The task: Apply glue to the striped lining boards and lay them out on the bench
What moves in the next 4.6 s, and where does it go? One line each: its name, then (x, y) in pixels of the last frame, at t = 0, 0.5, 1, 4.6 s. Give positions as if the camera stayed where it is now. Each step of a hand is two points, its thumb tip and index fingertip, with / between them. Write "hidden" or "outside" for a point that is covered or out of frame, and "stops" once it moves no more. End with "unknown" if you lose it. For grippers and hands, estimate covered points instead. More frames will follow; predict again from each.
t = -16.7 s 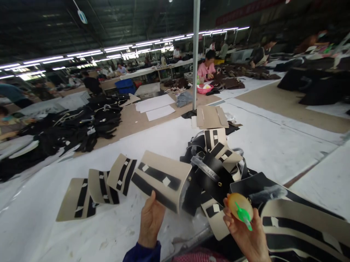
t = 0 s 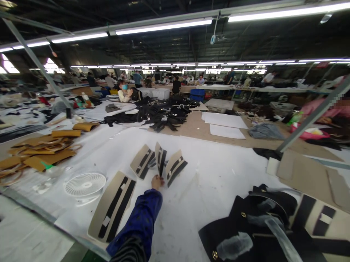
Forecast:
beige lining board with black stripes: (176, 167) (176, 164) (184, 159) hidden
black panel with striped beige lining: (232, 239) (232, 239) (238, 251) hidden
left hand: (163, 176)/(162, 177) (177, 172)/(175, 174) (213, 219)/(211, 219) unknown

